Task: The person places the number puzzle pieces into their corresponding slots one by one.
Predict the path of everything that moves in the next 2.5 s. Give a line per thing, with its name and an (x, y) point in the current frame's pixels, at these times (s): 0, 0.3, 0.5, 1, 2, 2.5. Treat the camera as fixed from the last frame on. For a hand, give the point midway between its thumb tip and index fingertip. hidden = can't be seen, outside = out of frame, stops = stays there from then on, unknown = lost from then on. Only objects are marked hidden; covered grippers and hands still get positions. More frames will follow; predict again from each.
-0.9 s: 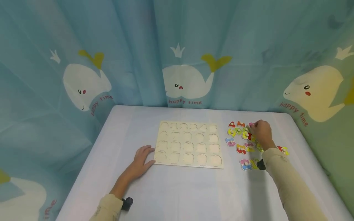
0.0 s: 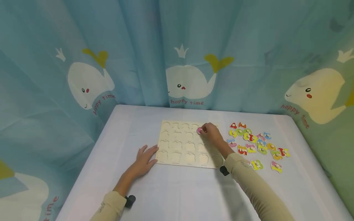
pink number 0 piece: (200, 131) (191, 130) (186, 129) (173, 127) (165, 126) (166, 125)
right hand: (201, 131) (193, 130) (187, 129) (174, 127) (167, 125) (175, 121)

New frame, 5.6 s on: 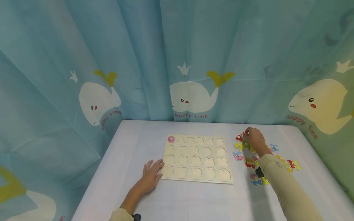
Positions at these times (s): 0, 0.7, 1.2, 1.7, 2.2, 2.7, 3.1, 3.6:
orange number 1 piece: (245, 134) (210, 138) (192, 143) (184, 142) (181, 140) stops
right hand: (246, 135) (212, 137) (192, 142) (184, 140) (180, 139) (180, 140) (190, 136) unknown

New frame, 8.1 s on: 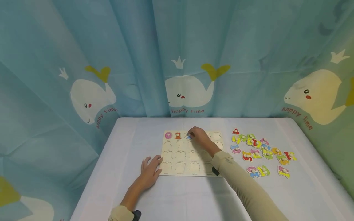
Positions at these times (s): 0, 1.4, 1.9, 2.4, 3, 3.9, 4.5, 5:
green number 3 piece: (251, 137) (251, 137) (251, 137) (251, 135) (245, 131) (222, 132) (204, 137) (205, 138)
right hand: (189, 135) (230, 129) (250, 135) (252, 133) (246, 131) (224, 133) (206, 136) (207, 139)

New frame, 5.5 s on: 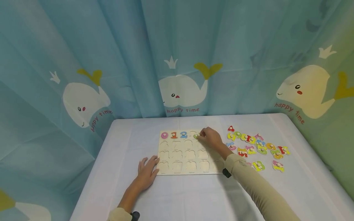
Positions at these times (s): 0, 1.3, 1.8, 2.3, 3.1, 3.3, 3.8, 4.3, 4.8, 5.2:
red number 4 piece: (231, 129) (231, 129) (231, 129) (229, 130) (210, 136) (208, 136) (203, 135) stops
right hand: (200, 137) (204, 134) (231, 128) (230, 131) (211, 137) (208, 137) (203, 135) stops

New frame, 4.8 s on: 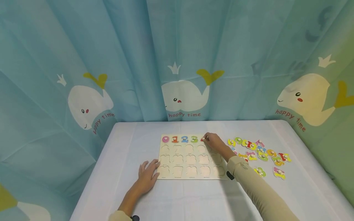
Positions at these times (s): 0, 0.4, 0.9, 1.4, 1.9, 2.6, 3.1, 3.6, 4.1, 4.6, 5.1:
yellow number 5 piece: (231, 142) (231, 142) (231, 142) (231, 142) (226, 141) (215, 141) stops
right hand: (204, 140) (205, 140) (216, 136) (233, 139) (228, 141) (216, 141) (214, 139) (213, 139) (224, 138) (243, 139) (255, 141)

